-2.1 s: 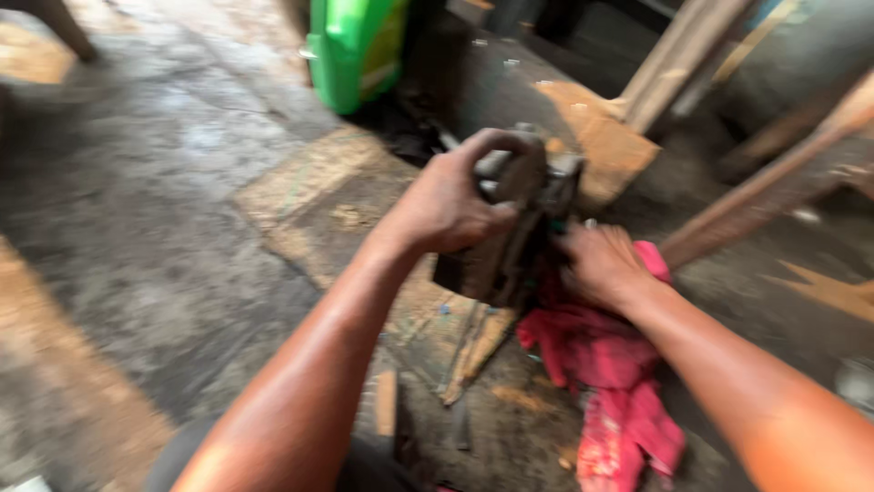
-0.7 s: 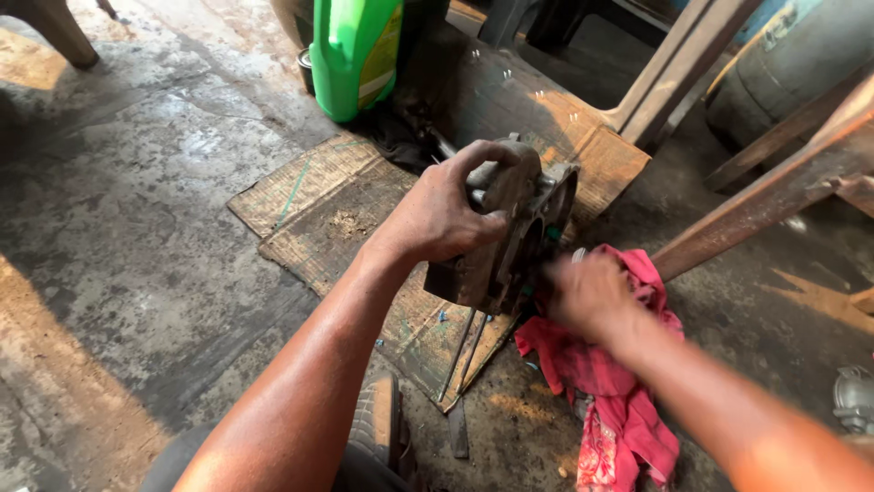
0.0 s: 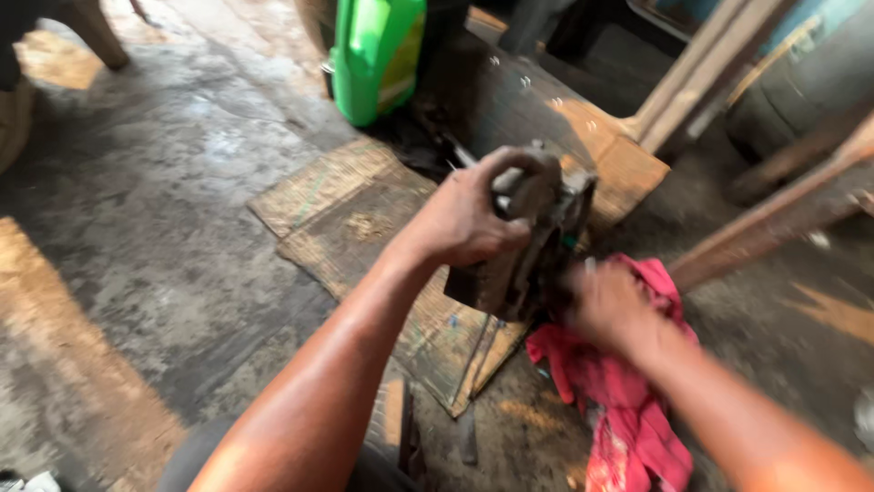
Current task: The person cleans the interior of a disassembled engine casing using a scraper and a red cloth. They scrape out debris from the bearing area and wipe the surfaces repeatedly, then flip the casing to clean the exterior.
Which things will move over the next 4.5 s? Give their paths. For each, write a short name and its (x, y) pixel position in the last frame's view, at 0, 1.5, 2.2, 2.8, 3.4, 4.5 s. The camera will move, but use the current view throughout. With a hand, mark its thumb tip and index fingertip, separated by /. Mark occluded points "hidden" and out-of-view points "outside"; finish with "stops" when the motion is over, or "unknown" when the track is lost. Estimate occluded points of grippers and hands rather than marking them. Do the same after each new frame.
left hand: (522, 220)/(531, 158) (515, 227)/(528, 162) (517, 219)/(529, 164) (538, 224)/(542, 176) (534, 225)/(540, 182) (542, 229)/(548, 185)
right hand: (551, 298)/(550, 284) (548, 295)/(547, 285) (523, 325)/(528, 307) (529, 301)/(550, 305) (513, 313)/(561, 301) (520, 297)/(577, 293)

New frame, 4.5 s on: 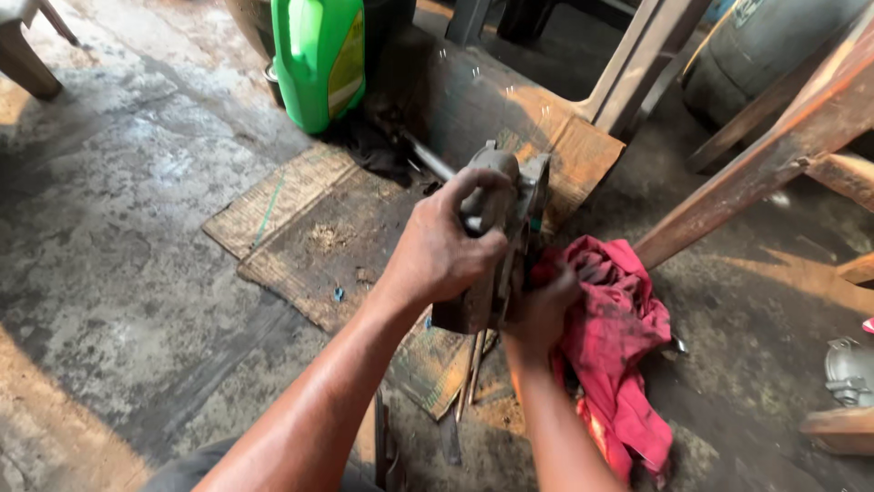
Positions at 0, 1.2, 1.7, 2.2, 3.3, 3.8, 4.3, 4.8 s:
right hand: (495, 297)/(552, 285) (504, 290)/(552, 279) (511, 267)/(542, 266) (527, 263)/(532, 262) (513, 274)/(529, 275) (513, 272)/(522, 281) (521, 274)/(524, 274) (453, 457)/(486, 446)

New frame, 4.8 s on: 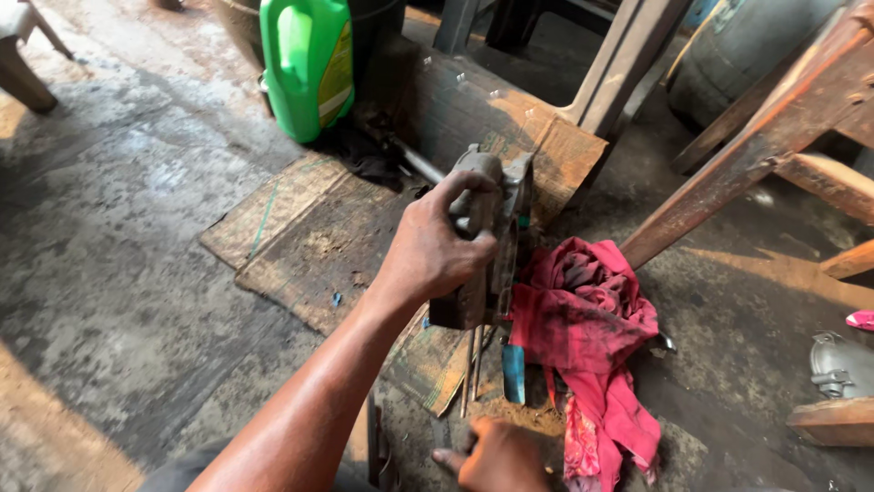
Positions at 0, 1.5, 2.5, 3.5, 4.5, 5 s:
grey metal engine casing: (482, 239) (479, 239) (478, 241) (474, 246) (467, 218) (488, 224)
left hand: (489, 234)/(487, 184) (483, 237)/(485, 188) (482, 240)/(483, 189) (471, 237)/(463, 176) (462, 236)/(448, 204) (478, 263)/(470, 228)
right hand: (445, 455)/(478, 444) (513, 281)/(515, 269) (512, 278)/(508, 262) (504, 324)/(506, 312) (502, 269)/(503, 261) (516, 291)/(519, 287)

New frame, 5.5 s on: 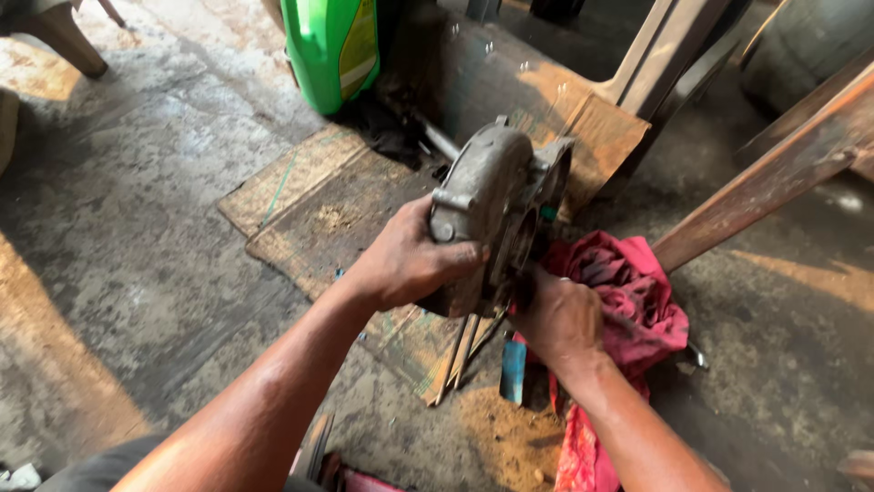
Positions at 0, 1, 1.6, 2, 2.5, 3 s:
red cloth: (625, 307) (625, 307) (625, 307) (587, 337) (608, 343) (608, 343)
blue scraper blade: (512, 372) (512, 372) (512, 372) (512, 372) (497, 395) (496, 317)
right hand: (512, 295)/(520, 287) (525, 304)/(523, 294) (536, 311)/(531, 305) (564, 322)/(567, 304) (513, 324)/(513, 305) (486, 352)/(507, 288)

